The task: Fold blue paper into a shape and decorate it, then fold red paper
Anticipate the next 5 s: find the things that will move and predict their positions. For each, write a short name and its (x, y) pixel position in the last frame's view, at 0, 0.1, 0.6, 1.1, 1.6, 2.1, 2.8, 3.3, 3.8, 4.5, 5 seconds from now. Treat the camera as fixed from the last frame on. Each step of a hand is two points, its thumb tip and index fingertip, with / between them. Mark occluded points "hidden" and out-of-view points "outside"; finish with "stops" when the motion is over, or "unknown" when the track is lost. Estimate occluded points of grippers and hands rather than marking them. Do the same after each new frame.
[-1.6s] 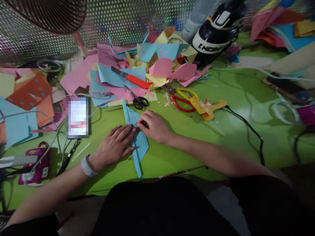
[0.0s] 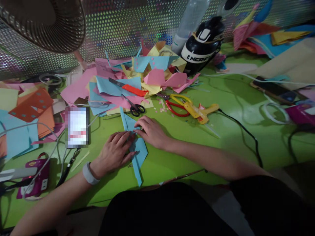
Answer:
folded blue paper shape: (134, 139) (134, 140) (134, 138) (134, 140) (134, 140) (134, 139) (135, 140) (135, 141) (135, 143) (134, 147) (126, 146)
left hand: (136, 153)/(137, 138) (136, 153)/(136, 137) (137, 154)/(136, 137) (137, 155)/(135, 136) (137, 147)/(135, 135) (143, 136)/(134, 143) (141, 141)/(129, 147) (139, 143)/(128, 148) (132, 142)/(129, 141) (128, 148)/(122, 132) (126, 160)/(125, 145)
right hand: (135, 130)/(135, 129) (136, 128)/(135, 128) (138, 134)/(143, 132) (140, 134)/(146, 130) (137, 138)/(147, 131) (138, 137)/(147, 132) (138, 136)/(148, 132) (138, 136)/(148, 131) (141, 142)/(146, 134) (140, 149)/(142, 143) (136, 159)/(139, 156)

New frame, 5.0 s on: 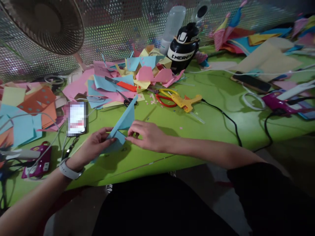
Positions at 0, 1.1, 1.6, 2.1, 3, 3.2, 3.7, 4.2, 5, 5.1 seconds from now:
folded blue paper shape: (118, 130) (139, 127) (135, 128) (133, 130) (131, 132) (132, 130) stops
left hand: (117, 140)/(118, 131) (126, 131)/(134, 129) (126, 133)/(130, 126) (124, 135)/(128, 128) (120, 130)/(127, 128) (123, 130)/(125, 129) (124, 132)/(127, 132) (122, 128)/(122, 130) (122, 131)/(120, 134) (121, 131)/(120, 134)
right hand: (126, 139)/(129, 138) (142, 125)/(142, 125) (136, 123)/(135, 122) (131, 127)/(132, 124) stops

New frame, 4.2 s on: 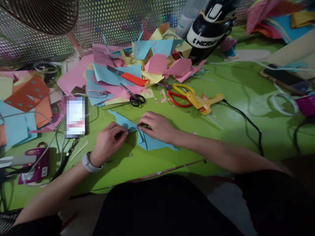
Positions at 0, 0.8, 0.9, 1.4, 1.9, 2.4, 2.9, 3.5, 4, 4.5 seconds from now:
left hand: (128, 132)/(127, 133) (127, 134)/(125, 137) (126, 134)/(125, 137) (126, 134)/(126, 136) (125, 136)/(125, 139) (125, 135)/(122, 138) (126, 138)/(131, 136) (125, 143)/(134, 136) (126, 141)/(131, 138) (126, 142)/(130, 137)

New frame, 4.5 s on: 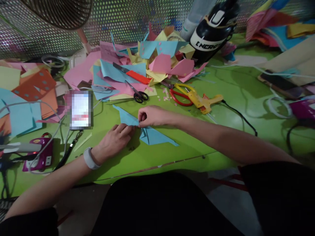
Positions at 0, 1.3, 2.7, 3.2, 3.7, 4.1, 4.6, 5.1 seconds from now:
folded blue paper shape: (141, 129) (141, 129) (140, 131) (138, 131) (140, 133) (143, 132) (139, 124) (137, 123)
left hand: (128, 135)/(132, 131) (142, 132)/(128, 137) (134, 137)/(122, 144) (132, 138)/(120, 145) (123, 131)/(116, 140) (127, 123)/(132, 118) (132, 126)/(136, 114) (140, 126)/(137, 126)
right hand: (140, 127)/(139, 122) (138, 128)/(140, 122) (136, 129)/(139, 123) (137, 129)/(139, 123) (134, 121)/(141, 120) (151, 132)/(149, 129) (151, 118)/(147, 118) (161, 104)/(173, 77)

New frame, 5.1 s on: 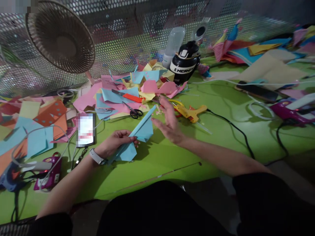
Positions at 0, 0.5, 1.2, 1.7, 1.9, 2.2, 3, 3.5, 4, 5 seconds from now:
folded blue paper shape: (135, 136) (136, 134) (137, 141) (136, 143) (136, 143) (136, 142) (136, 143) (136, 142) stops
left hand: (136, 139)/(136, 139) (138, 134)/(138, 134) (140, 139)/(139, 144) (140, 142)/(139, 145) (140, 141)/(139, 145) (140, 140)/(139, 145) (140, 140)/(139, 145) (141, 141)/(141, 144) (140, 138)/(138, 142) (138, 137)/(131, 142)
right hand: (152, 119)/(158, 98) (141, 133)/(143, 131) (140, 137)/(144, 136) (137, 140)/(142, 137) (138, 140)/(142, 137) (139, 138)/(144, 137) (143, 128)/(146, 133) (142, 131)/(146, 135) (145, 124)/(146, 132) (139, 135)/(144, 135)

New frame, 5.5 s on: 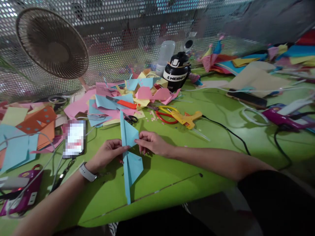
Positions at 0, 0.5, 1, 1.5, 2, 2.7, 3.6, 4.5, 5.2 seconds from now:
folded blue paper shape: (129, 149) (119, 139) (124, 141) (128, 146) (125, 145) (122, 146) (122, 138) (119, 143) (124, 145)
left hand: (132, 148)/(127, 152) (121, 136)/(118, 141) (124, 140)/(125, 142) (131, 148)/(132, 147) (128, 144)/(128, 142) (124, 145)/(125, 146) (119, 136)/(126, 132) (122, 139)/(132, 135) (128, 142)/(133, 136)
right hand: (132, 143)/(139, 144) (133, 144)/(135, 146) (133, 147)/(138, 148) (133, 149)/(137, 150) (133, 149)/(139, 150) (134, 126)/(136, 131) (133, 144)/(132, 135) (142, 160)/(128, 165) (140, 161)/(132, 161)

